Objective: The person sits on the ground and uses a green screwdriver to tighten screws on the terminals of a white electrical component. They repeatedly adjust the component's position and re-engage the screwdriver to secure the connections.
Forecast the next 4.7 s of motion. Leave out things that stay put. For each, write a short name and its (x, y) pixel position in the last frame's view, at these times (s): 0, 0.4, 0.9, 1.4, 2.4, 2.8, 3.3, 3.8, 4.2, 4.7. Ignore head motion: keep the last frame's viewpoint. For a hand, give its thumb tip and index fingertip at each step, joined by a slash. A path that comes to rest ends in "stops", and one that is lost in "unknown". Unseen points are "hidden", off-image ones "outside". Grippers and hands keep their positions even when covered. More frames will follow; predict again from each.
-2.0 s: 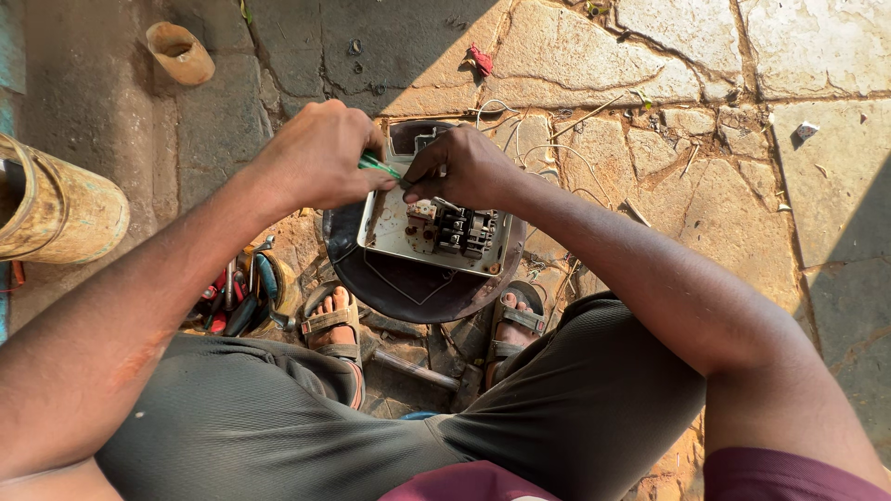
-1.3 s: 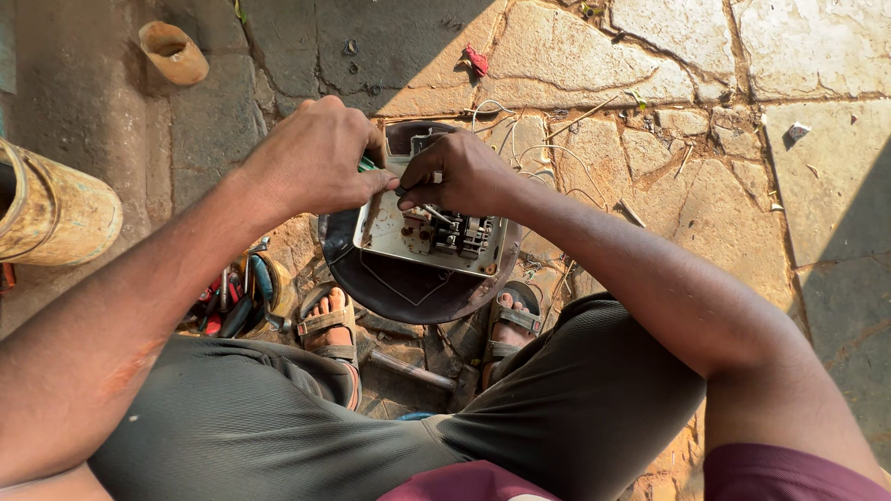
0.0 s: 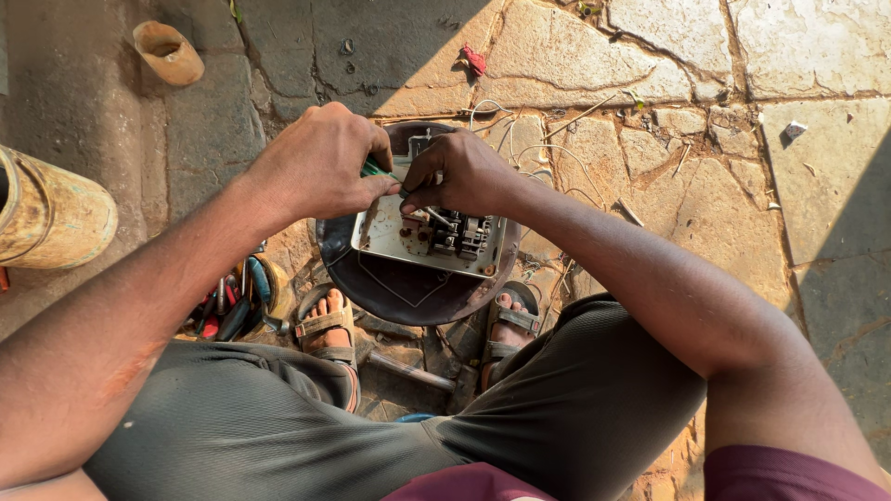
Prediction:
green screwdriver: (383, 175) (386, 181) (385, 178) (385, 179) (386, 194) stops
left hand: (393, 194)/(378, 165) (388, 201)/(385, 174) (390, 187)/(373, 162) (387, 187)/(382, 161) (383, 186)/(369, 171) (387, 184)/(375, 167) (390, 192)/(375, 175) (381, 205)/(370, 187) (383, 210)/(371, 189) (388, 186)/(348, 182)
right hand: (408, 209)/(406, 192) (405, 210)/(397, 189) (400, 215)/(394, 190) (407, 217)/(400, 200) (404, 232)/(411, 206) (406, 228)/(416, 201) (409, 233)/(418, 203) (406, 241)/(418, 215) (406, 239)/(418, 214) (406, 232)/(416, 207)

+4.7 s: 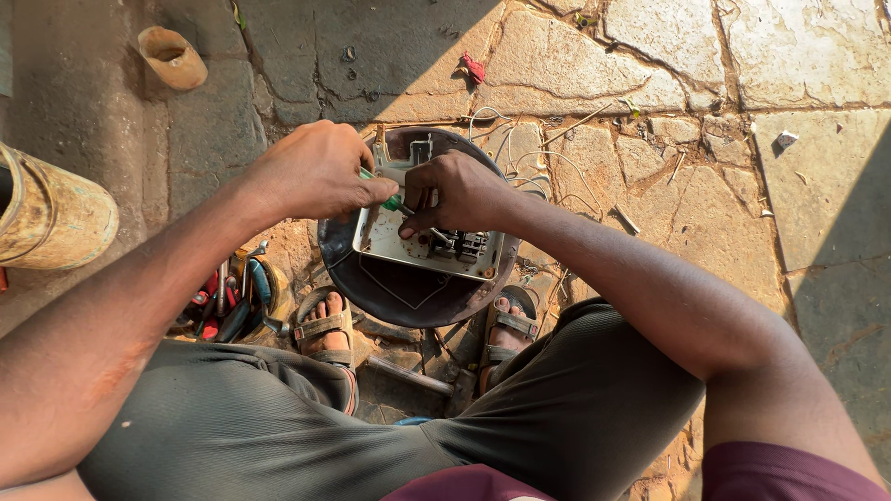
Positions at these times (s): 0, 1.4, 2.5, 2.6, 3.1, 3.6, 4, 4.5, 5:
green screwdriver: (390, 202) (370, 112) (498, 110) (538, 104) (525, 153) (523, 136) (505, 143) stops
left hand: (390, 191)/(351, 187) (333, 74)/(323, 108) (310, 14)/(372, 107) (337, 44)/(377, 118) (392, 181)/(375, 163) (404, 223)/(386, 209) (405, 232)/(383, 221) (401, 231)/(382, 222) (398, 231)/(381, 221)
right hand: (408, 236)/(417, 211) (520, 159)/(531, 161) (506, 137)/(517, 95) (530, 141)/(540, 98) (501, 186)/(497, 170) (506, 163)/(549, 65) (491, 169)/(520, 89) (485, 178)/(516, 95) (488, 179)/(523, 90)

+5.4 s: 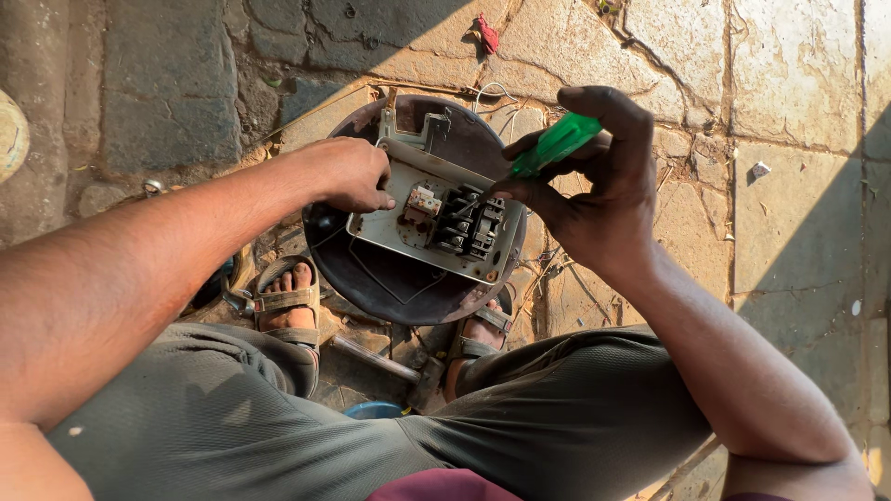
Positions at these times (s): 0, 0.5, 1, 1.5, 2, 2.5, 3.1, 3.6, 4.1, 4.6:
green screwdriver: (540, 156) (523, 143) (545, 136) (550, 140) (537, 137) (556, 132) (567, 151) (563, 161) (555, 175) (553, 189)
left hand: (388, 208)/(370, 191) (401, 209)/(361, 195) (389, 210)/(360, 190) (393, 205)/(360, 185) (395, 208)/(368, 193) (387, 207)/(370, 188) (403, 217)/(383, 189) (410, 210)/(388, 190) stops
right hand: (505, 188)/(575, 105) (507, 153)/(553, 91) (532, 141)/(565, 94) (539, 144)/(569, 99) (524, 139)/(542, 96) (542, 137)/(560, 84) (546, 154)/(571, 109) (541, 169)/(567, 130) (538, 184)/(548, 142) (557, 175)/(565, 153)

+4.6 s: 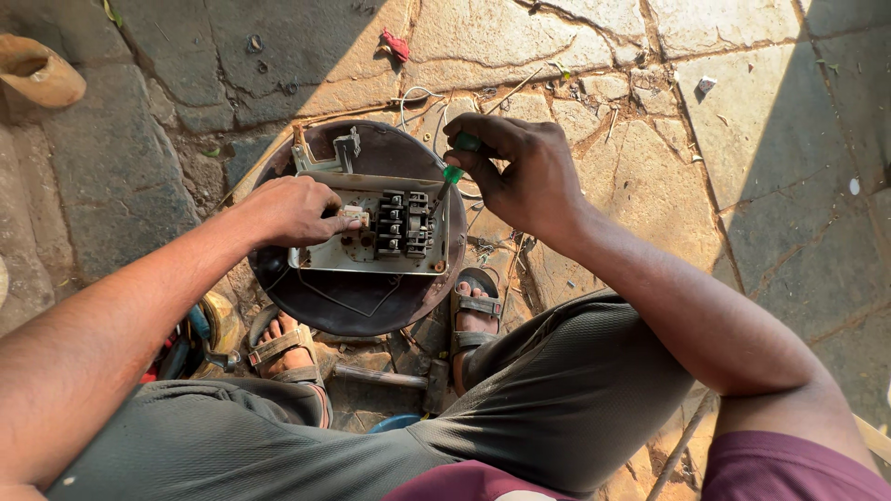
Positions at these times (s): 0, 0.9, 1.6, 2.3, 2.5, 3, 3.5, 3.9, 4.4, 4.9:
green screwdriver: (454, 170) (461, 163) (449, 177) (452, 170) (448, 179) (453, 175) (453, 178) (457, 178) (450, 191) (444, 205)
right hand: (453, 156)/(453, 134) (442, 177)/(459, 140) (450, 170)/(429, 130) (453, 176)/(437, 136) (446, 178)/(430, 140) (448, 161)/(444, 128) (449, 159)/(456, 144) (457, 183)/(452, 157) (448, 196)/(441, 174) (439, 211)/(422, 189)

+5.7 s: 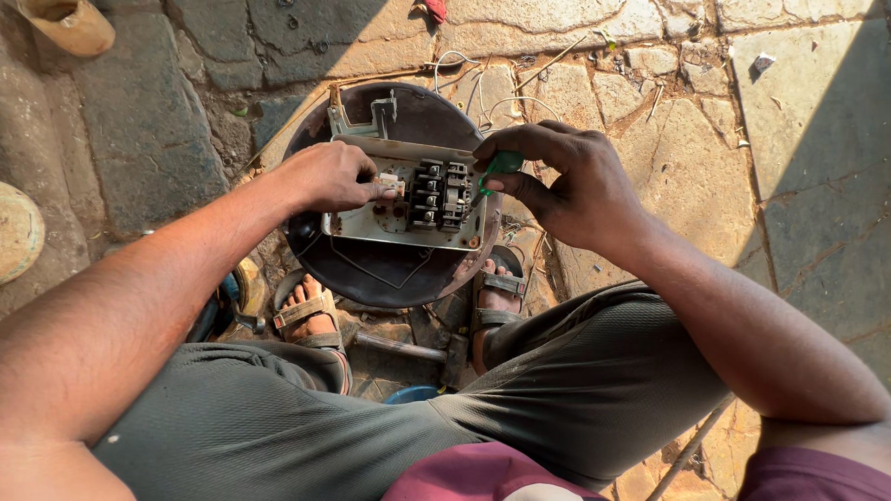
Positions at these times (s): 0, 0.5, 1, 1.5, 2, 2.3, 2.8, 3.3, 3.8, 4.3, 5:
green screwdriver: (493, 175) (486, 176) (558, 113) (535, 102) (497, 108) (485, 111) (484, 116) (461, 161) (459, 153) (468, 152) (467, 143)
white electrical box with black terminals: (406, 193) (404, 194) (404, 196) (396, 202) (392, 207) (396, 206) stops
left hand: (394, 196)/(371, 183) (392, 199)/(368, 187) (390, 201)/(359, 184) (394, 195)/(374, 152) (385, 229)/(367, 176) (389, 221)/(370, 165) (369, 221)/(383, 181) (384, 218)/(377, 151) (379, 210)/(387, 169) (380, 199)/(381, 164) (384, 195)/(387, 177)
right hand: (486, 184)/(477, 155) (478, 194)/(463, 151) (549, 110)/(574, 38) (508, 124)/(523, 45) (476, 140)/(471, 66) (473, 141)/(462, 73) (466, 146)/(458, 78) (448, 193)/(437, 130) (444, 186)/(435, 126) (455, 185)/(445, 118) (457, 174)/(450, 107)

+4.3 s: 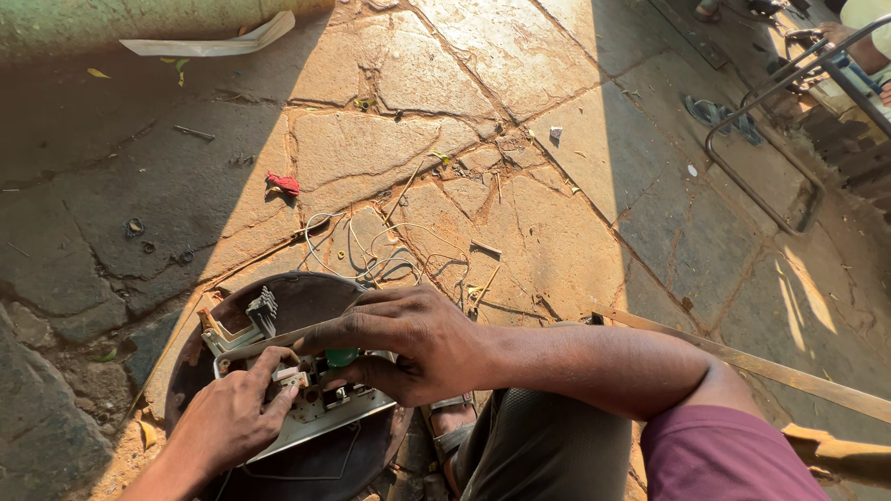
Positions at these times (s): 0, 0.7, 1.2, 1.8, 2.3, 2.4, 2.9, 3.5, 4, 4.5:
green screwdriver: (340, 358) (337, 347) (334, 343) (348, 313) (354, 305) (353, 306) (345, 306) (336, 306) (337, 307) (345, 304)
white electrical box with black terminals: (306, 385) (308, 383) (307, 382) (307, 389) (319, 380) stops
left hand: (289, 389)/(279, 352) (290, 385)/(289, 364) (291, 383)/(288, 362) (293, 384)/(286, 361) (302, 389)/(286, 356) (304, 391)/(288, 358) stops
right hand: (341, 386)/(306, 345) (340, 374)/(309, 330) (337, 373)/(309, 330) (339, 342)/(317, 299) (350, 309)/(339, 271) (352, 310)/(342, 274) (342, 309)/(328, 277) (331, 321)/(322, 288) (330, 319)/(321, 289) (338, 318)/(333, 293)

